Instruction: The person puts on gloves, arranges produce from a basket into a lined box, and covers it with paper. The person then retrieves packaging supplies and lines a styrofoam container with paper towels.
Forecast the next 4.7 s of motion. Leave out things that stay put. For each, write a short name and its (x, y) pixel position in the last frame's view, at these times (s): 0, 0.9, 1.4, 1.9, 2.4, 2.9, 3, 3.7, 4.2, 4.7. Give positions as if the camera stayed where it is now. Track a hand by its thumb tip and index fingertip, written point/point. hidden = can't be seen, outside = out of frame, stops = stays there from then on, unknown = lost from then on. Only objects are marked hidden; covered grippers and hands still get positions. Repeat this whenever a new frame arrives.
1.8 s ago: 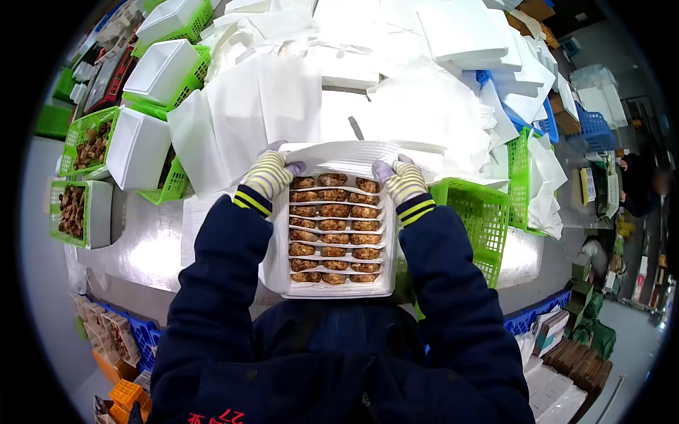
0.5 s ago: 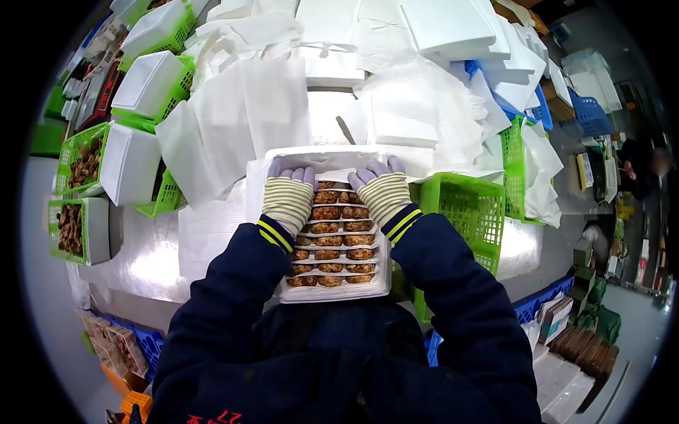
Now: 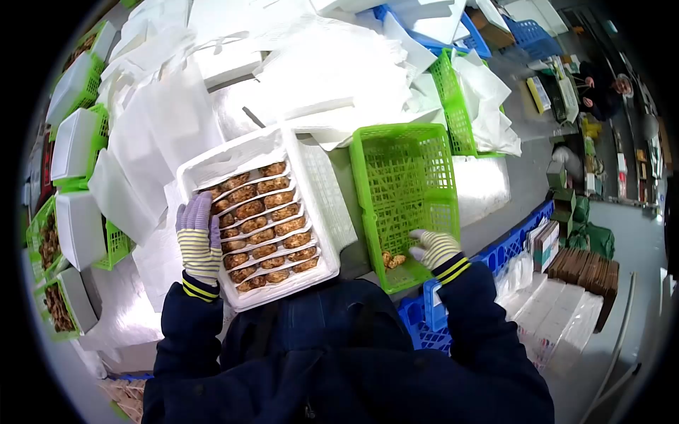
brown mushroom: (387, 258) (247, 196) (207, 178) stops
brown mushroom: (397, 261) (397, 261) (397, 261) (402, 232) (406, 205) (221, 170) (231, 167) stops
brown mushroom: hidden hidden hidden (399, 255) (399, 255) (399, 255) (399, 255) (399, 255) (386, 205) (250, 158)
left hand: (213, 216)/(210, 194) (232, 213)/(226, 189) (193, 189)/(188, 176) (194, 188)/(190, 179) (192, 210)/(188, 184) (208, 205)/(203, 177) (208, 203)/(203, 177) (208, 200)/(212, 176) (216, 198)/(219, 175) (227, 204)/(227, 175)
right hand: (407, 251)/(408, 235) (262, 227)/(260, 191) (389, 200)/(389, 184) (395, 256)/(396, 231) (390, 215)/(397, 196) (240, 174)/(221, 156) (245, 172)/(227, 153) (422, 248)/(423, 230) (382, 216)/(380, 194) (258, 165)/(252, 145)

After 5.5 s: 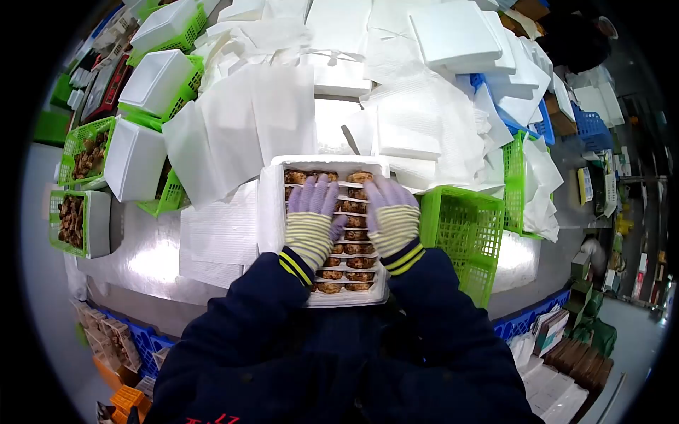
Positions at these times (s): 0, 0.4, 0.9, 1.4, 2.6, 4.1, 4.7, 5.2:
white foam box packed with mushrooms: (330, 231) (330, 231) (330, 231) (330, 231) (330, 231) (328, 224) (434, 230) (570, 239)
white paper liner sheet: (265, 210) (265, 210) (265, 210) (265, 210) (233, 229) (328, 214) (474, 251) (581, 249)
white paper liner sheet: (395, 233) (395, 233) (395, 233) (395, 213) (329, 219) hidden hidden hidden
left hand: (345, 219)/(338, 185) (373, 238)/(369, 207) (332, 211)/(327, 182) (248, 265)/(261, 272) (233, 281)/(231, 270) (373, 244)/(372, 206) outside (518, 310)/(527, 296)
right hand: (374, 202)/(373, 184) (393, 243)/(396, 221) (344, 228)/(344, 204) (388, 234)/(400, 225) (296, 273)/(287, 240) (364, 286)/(378, 261) (482, 322)/(484, 286) (568, 301)/(570, 290)

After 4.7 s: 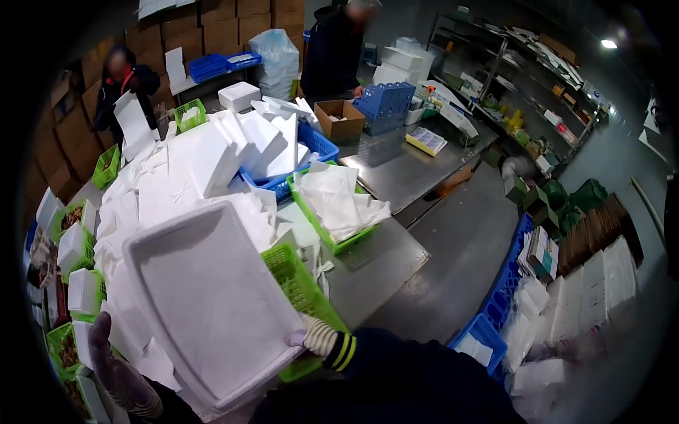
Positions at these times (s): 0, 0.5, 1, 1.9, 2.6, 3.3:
white foam box packed with mushrooms: (212, 302) (410, 196) (399, 182) (379, 148) (375, 153) (375, 153)
white paper liner sheet: (210, 297) (415, 191) (403, 175) hidden hidden hidden
left hand: (109, 365)/(95, 320) (309, 310)/(300, 293) (346, 272)/(349, 266) (395, 332)/(381, 329) outside outside
right hand: (283, 341)/(285, 314) (451, 238)/(448, 227) (431, 213)/(429, 203) (368, 160)/(366, 146) outside outside

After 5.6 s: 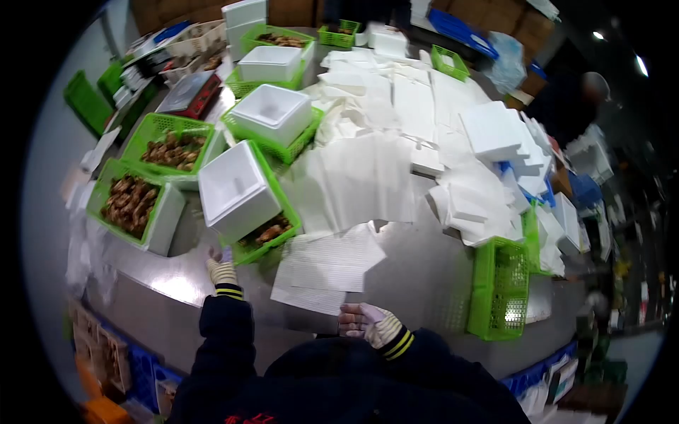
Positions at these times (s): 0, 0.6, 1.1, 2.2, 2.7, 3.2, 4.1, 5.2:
empty green plastic basket: (499, 288) (502, 289) (499, 292) (468, 341) (465, 292) (465, 292) (465, 292) hidden
green plastic basket of mushrooms: (253, 212) (286, 232) (488, 278) (498, 292) (493, 287) stops
empty white foam box: (240, 192) (267, 205) (490, 249) (511, 272) stops
bunch of white paper towels: (324, 267) (324, 267) (324, 267) (324, 267) (324, 267) (324, 267) (349, 266) (397, 178)
left hand: (214, 247)/(213, 245) (239, 271)/(240, 265) (453, 299)/(451, 294) (488, 314)/(491, 296) (479, 318)/(473, 295) (335, 308)/(309, 282) (304, 264)/(307, 254) (285, 273)/(276, 256)
right hand: (358, 304)/(341, 307) (497, 321)/(515, 316) (489, 330)/(484, 330) (507, 336)/(499, 332) (520, 327)/(524, 320) (462, 316)/(461, 300) (338, 310)/(339, 307) (358, 241)/(356, 234)

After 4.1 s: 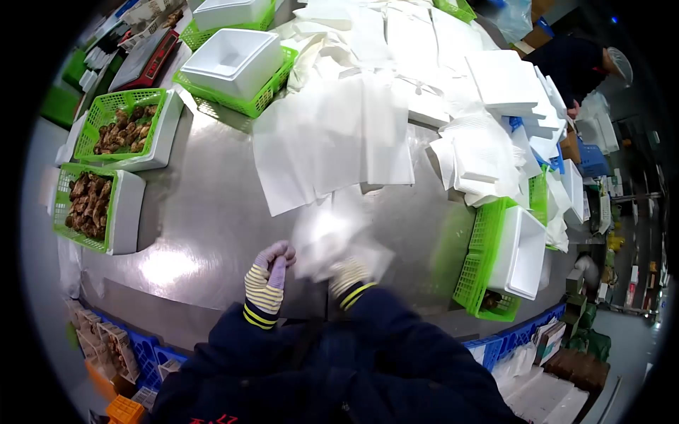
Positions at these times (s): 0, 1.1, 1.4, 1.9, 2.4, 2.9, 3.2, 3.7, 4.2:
empty white foam box: (519, 252) (519, 252) (519, 252) (519, 252) (526, 256) (418, 257) (395, 256) (405, 253) (456, 299)
bunch of white paper towels: (337, 235) (395, 130) stops
left hand: (279, 258)/(282, 244) (258, 265)/(247, 243) (225, 244)/(219, 226) (256, 245)/(260, 226) (377, 285)/(379, 262) (390, 255)/(367, 223) (368, 263)/(346, 232) (395, 263)/(391, 243) (462, 334)/(466, 325)
right hand: (326, 290)/(327, 284) (346, 217)/(343, 207) (292, 249)/(288, 241) (448, 293)/(463, 282) (511, 302)/(522, 290) (408, 315)/(403, 301) (406, 317)/(408, 299) (387, 381)/(392, 373) (397, 423)/(401, 418)

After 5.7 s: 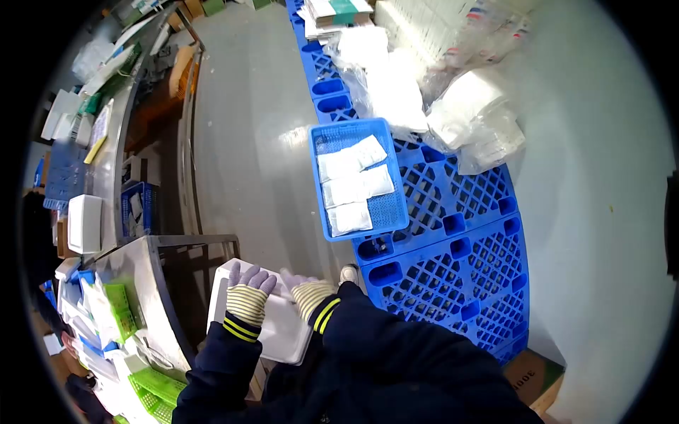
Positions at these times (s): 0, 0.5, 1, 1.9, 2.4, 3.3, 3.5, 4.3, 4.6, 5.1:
green plastic basket of mushrooms: (159, 394) (159, 394) (159, 394) (159, 394) (159, 394) (159, 394) (159, 394) (159, 394) (172, 383) (166, 371)
empty white foam box: (261, 312) (282, 243) (298, 242) (284, 234) (269, 356) outside outside outside outside outside
white wrapped ice pack: (349, 218) (349, 218) (349, 226) (308, 217) (282, 342) outside outside outside outside outside
left hand: (263, 291)/(269, 276) (266, 250)/(255, 236) (281, 246)/(270, 237) (268, 252)/(253, 237) (270, 368)/(254, 360) outside outside outside outside outside
right hand: (294, 302)/(288, 274) (339, 221)/(338, 218) (363, 212)/(370, 217) (322, 216)/(323, 206) (282, 353)/(278, 334) outside outside (174, 418)/(151, 410) (168, 380)/(164, 370) (160, 364)/(155, 352)

